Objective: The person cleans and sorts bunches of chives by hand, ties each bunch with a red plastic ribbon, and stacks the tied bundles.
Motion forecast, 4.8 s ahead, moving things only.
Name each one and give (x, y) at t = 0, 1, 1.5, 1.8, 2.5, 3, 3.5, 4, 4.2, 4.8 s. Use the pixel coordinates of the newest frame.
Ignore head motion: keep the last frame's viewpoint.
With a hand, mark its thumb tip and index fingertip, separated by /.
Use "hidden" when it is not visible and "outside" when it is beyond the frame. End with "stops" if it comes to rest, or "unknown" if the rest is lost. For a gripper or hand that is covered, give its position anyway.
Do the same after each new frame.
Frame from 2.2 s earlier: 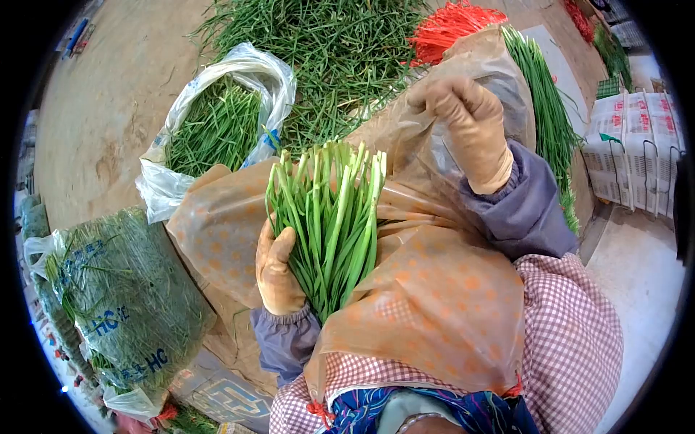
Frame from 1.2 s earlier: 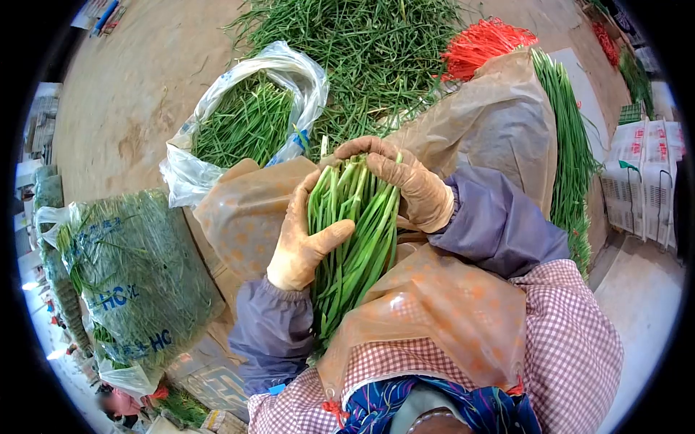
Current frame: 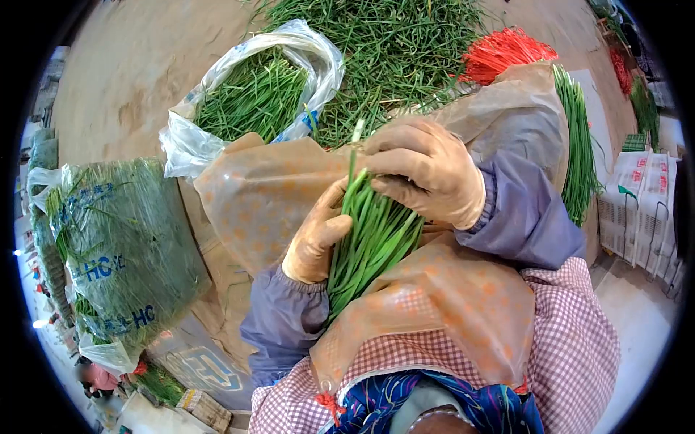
small bunch of chives: (369, 233) (384, 214) (392, 220) (392, 217) (467, 159) (545, 149) (566, 138) (566, 70) (571, 106) (568, 119)
left hand: (349, 219)/(372, 174) (370, 224)/(372, 176) (382, 220)/(379, 180) (381, 219)/(374, 181) (436, 258)/(395, 203) (529, 186)/(423, 23) (526, 149)/(533, 75) (560, 88)/(562, 76) (564, 124)/(569, 114) (561, 134)/(566, 122)
right hand: (375, 184)/(371, 165) (514, 8)/(491, 0) (460, 91)/(418, 55) (453, 176)/(419, 135) (509, 47)/(492, 11) (564, 72)/(555, 19) (610, 151)/(608, 105) (571, 228)/(551, 233) (565, 215)/(546, 221) (590, 241)/(585, 238)

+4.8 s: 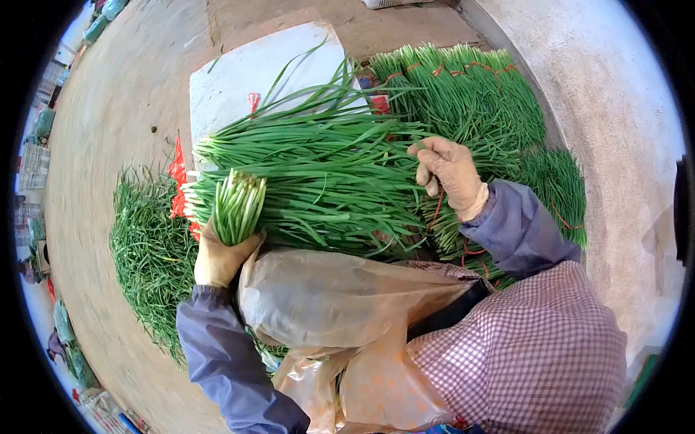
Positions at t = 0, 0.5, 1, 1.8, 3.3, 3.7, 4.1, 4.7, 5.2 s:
small bunch of chives: (238, 212) (223, 169) (248, 168) (158, 382) hidden hidden hidden hidden hidden
large bunch of chives: (315, 184) (315, 184) (315, 184) (315, 184) (258, 181) stops
red plastic ribbon: (254, 102) (254, 102) (254, 102) (254, 102) (254, 102) (223, 263) (216, 250) (207, 261) (236, 266)
left hand: (259, 237)/(243, 208) (227, 195)/(212, 152) (245, 197)/(229, 162) (147, 383)/(117, 342) (229, 276)/(234, 271) (223, 279)/(208, 276) (204, 267)/(207, 257) (198, 264)/(203, 255) (218, 275)/(218, 266)
right hand: (420, 149)/(413, 155) (379, 157)/(383, 164) (447, 112)/(441, 115) (216, 420)/(140, 356) (241, 232)/(215, 164) (203, 177)/(198, 164) (211, 166)/(207, 161) (260, 114)/(266, 106) (239, 121)/(251, 111)

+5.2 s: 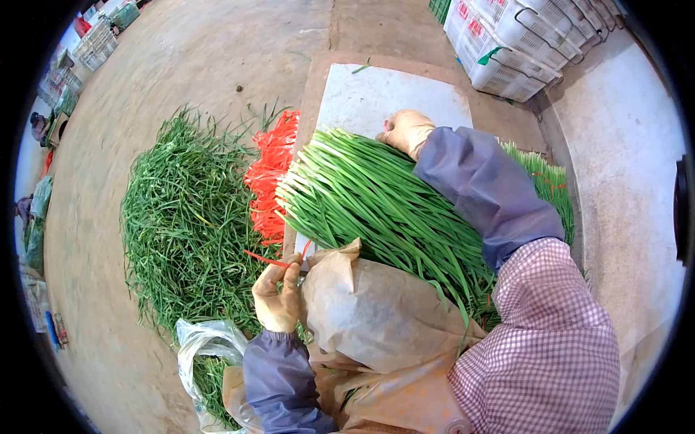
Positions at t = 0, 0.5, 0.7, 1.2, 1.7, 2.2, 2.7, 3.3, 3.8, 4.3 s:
large bunch of chives: (382, 204) (376, 214) (366, 229) (378, 219) (362, 219) (372, 219) (374, 223) (368, 227) (367, 226) (328, 229)
red plastic ribbon: (282, 263) (313, 244) (300, 235) (309, 212) (259, 288) (356, 174) (350, 169) (358, 183) (344, 205) (328, 228)
left hand: (296, 266)/(295, 257) (326, 265)/(324, 255) (321, 266)/(317, 257) (306, 212)/(304, 208) (237, 285)/(242, 289) (349, 199)/(339, 197) (347, 186)/(333, 188) (344, 196)/(334, 191) (331, 200)/(331, 189) (269, 215)/(275, 197)
right hand: (382, 137)/(391, 134) (386, 149)/(389, 149) (362, 177)/(359, 164) (350, 167)/(349, 160) (349, 160)/(349, 156) (351, 170)/(351, 163) (352, 173)/(350, 167) (356, 190)/(361, 182) (353, 178)/(355, 178) (336, 203)/(339, 198)

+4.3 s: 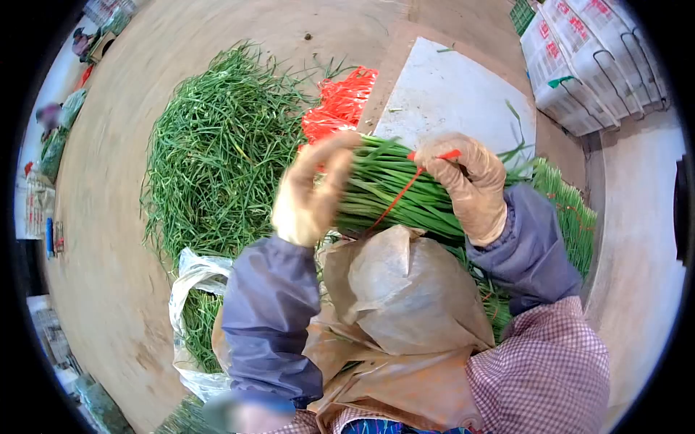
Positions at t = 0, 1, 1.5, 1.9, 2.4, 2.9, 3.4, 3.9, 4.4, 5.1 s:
large bunch of chives: (396, 190) (426, 188) (439, 187) (453, 159) (463, 166) stops
red plastic ribbon: (407, 187) (424, 187) (433, 153) (424, 190) (419, 189) (420, 191) (415, 186) (419, 183) stops
left hand: (346, 155)/(353, 140) (322, 143)/(304, 112) (412, 220)/(423, 135) (410, 197)/(390, 127) (407, 157)/(427, 123) (339, 245)/(341, 229) (401, 205)/(413, 128) (402, 203)/(411, 129) (406, 202)/(412, 132) (431, 207)/(431, 142)
right hand: (425, 163)/(429, 159) (452, 155)/(440, 165) (448, 101)/(444, 109) (453, 251)/(449, 269) (429, 235)/(427, 228) (399, 242)/(397, 259) (445, 218)/(448, 208) (431, 198)/(439, 193) (437, 222)/(435, 223) (431, 205)/(426, 204)

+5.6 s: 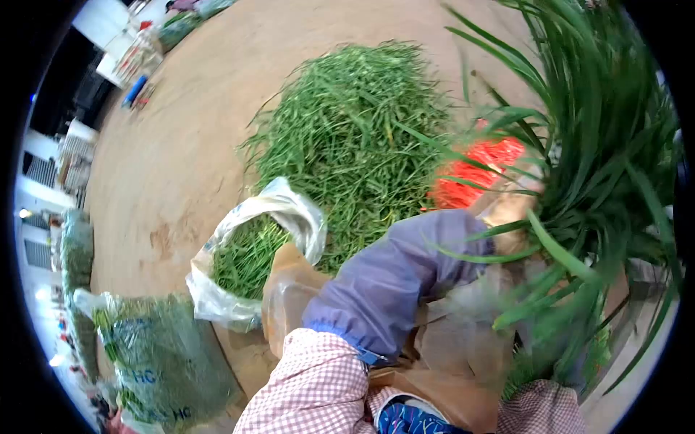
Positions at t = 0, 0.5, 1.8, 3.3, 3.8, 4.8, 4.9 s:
large bunch of chives: (592, 152) (595, 238) (586, 246) (584, 245) (587, 243) (589, 230) (590, 204)
red plastic ribbon: (539, 238) (548, 239) (589, 240) (528, 270) (529, 271) (527, 257) (513, 236)
left hand: (533, 246)/(544, 185) (537, 249)/(567, 190) (537, 229)/(558, 195) (535, 247)/(547, 211) (536, 248)/(546, 212) (538, 228)/(550, 194) (527, 205)/(535, 166)
right hand: (557, 267)/(559, 256) (549, 254)/(539, 252) (607, 256)/(591, 251) (603, 291)/(608, 281) (615, 296)/(615, 292) (596, 305)/(587, 301) (599, 305)/(590, 299)

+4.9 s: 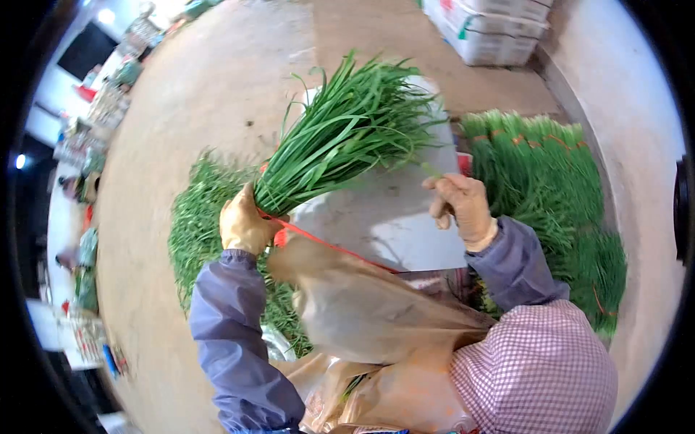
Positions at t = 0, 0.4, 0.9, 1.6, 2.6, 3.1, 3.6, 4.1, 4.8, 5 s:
large bunch of chives: (331, 139) (198, 310) (279, 419) (274, 429) (281, 415) (288, 404) (286, 401) (270, 414) (276, 401) (273, 399)
red plastic ribbon: (313, 239) (242, 384) outside outside outside outside outside outside outside outside
left hand: (285, 219)/(262, 191) (234, 388)/(218, 365) outside outside outside outside outside outside outside outside
right hand: (440, 180)/(426, 188) (274, 383)/(251, 371) outside outside outside/(241, 433) (216, 408)/(224, 405) (220, 390)/(219, 388) (228, 397)/(227, 387) (220, 315)/(215, 305) (237, 418)/(222, 418)

